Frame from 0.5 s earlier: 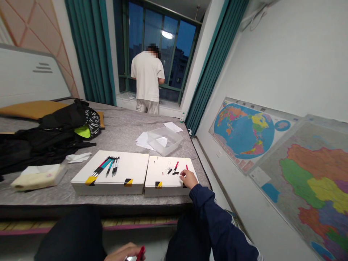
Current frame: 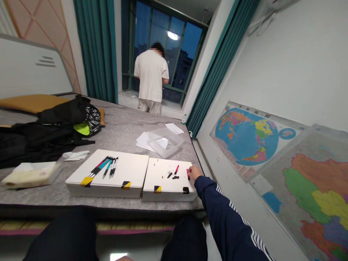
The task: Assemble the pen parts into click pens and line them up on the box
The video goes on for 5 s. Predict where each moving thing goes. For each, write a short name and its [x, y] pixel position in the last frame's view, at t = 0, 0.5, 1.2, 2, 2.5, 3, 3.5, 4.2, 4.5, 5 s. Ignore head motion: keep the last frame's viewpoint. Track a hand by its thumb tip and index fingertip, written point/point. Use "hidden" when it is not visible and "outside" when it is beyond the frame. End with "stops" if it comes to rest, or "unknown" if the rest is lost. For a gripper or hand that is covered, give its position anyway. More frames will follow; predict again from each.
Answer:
red click pen barrel: hidden [125, 237] [128, 222] [132, 228] [159, 234] [147, 256] [151, 252] [153, 242] [150, 237] [142, 254]
thin white ink refill: hidden [112, 243] [110, 234] [115, 233] [123, 248] [128, 256] [129, 258] [134, 241] [137, 242] [134, 257]
right hand: [187, 172]/[188, 170] [182, 174]/[183, 174] [181, 169]/[183, 168] [131, 233]/[127, 227] [155, 238]/[153, 235] [132, 256]/[130, 259] [135, 255]/[131, 257] [147, 246]/[143, 253] [149, 240]/[145, 249] [142, 259]/outside

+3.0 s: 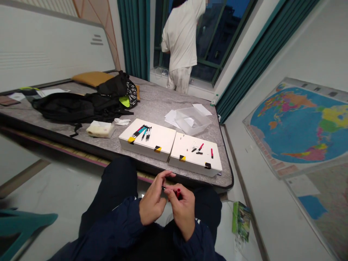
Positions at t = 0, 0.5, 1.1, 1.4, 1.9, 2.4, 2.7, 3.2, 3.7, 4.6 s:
red click pen barrel: [178, 193] [181, 192] [181, 187] [179, 184] [172, 193] [168, 201] [163, 206] [172, 206] [190, 207] [220, 187]
left hand: [162, 200]/[171, 173] [166, 192]/[174, 190] [161, 188]/[167, 181] [162, 187]/[165, 185] [163, 195]/[169, 192] unknown
right hand: [168, 189]/[166, 191] [170, 189]/[167, 190] [177, 188]/[174, 192] [178, 185]/[175, 190] [172, 196]/[170, 199] [172, 203]/[171, 202] [168, 206]/[164, 208] [176, 204]/[174, 206] [191, 214]/[191, 210] [225, 192]/[222, 189]

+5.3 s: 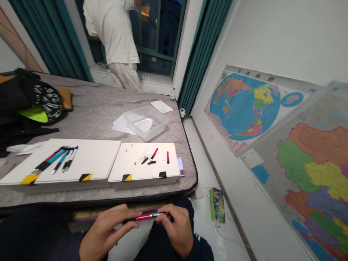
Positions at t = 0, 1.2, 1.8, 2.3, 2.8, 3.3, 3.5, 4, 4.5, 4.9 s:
red click pen barrel: [148, 216] [52, 257] outside outside outside outside outside outside outside outside
small silver pen tip: [135, 162] [135, 162] hidden hidden outside outside outside hidden hidden hidden
left hand: [136, 226]/[141, 216] outside outside outside outside outside outside outside outside outside
right hand: [158, 216]/[158, 217] [119, 183]/[124, 181] [134, 164]/[134, 164] [130, 164]/[128, 166] outside outside outside outside outside outside

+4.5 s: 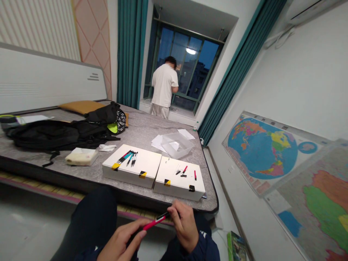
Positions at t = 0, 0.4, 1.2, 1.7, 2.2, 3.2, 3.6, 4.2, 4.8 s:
red click pen barrel: [154, 223] [155, 224] [159, 225] [161, 226] [172, 225] [159, 172] hidden hidden [147, 159]
left hand: [144, 235]/[150, 222] [144, 234]/[150, 221] [148, 236]/[154, 224] [150, 236]/[157, 226] [164, 233]/[169, 224] [158, 181]/[156, 179] unknown
right hand: [170, 207]/[170, 219] [175, 214]/[170, 214] [174, 214]/[177, 227] [175, 215]/[177, 228] [175, 218]/[177, 231] [172, 219]/[171, 228] [171, 223]/[170, 232] [168, 223]/[167, 232] [152, 221]/[151, 207]

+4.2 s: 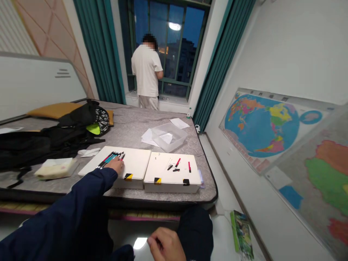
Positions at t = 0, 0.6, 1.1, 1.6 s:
right hand: [150, 238]/[152, 247] [121, 248]/[122, 227] outside/[132, 241] [133, 240]/[140, 218]

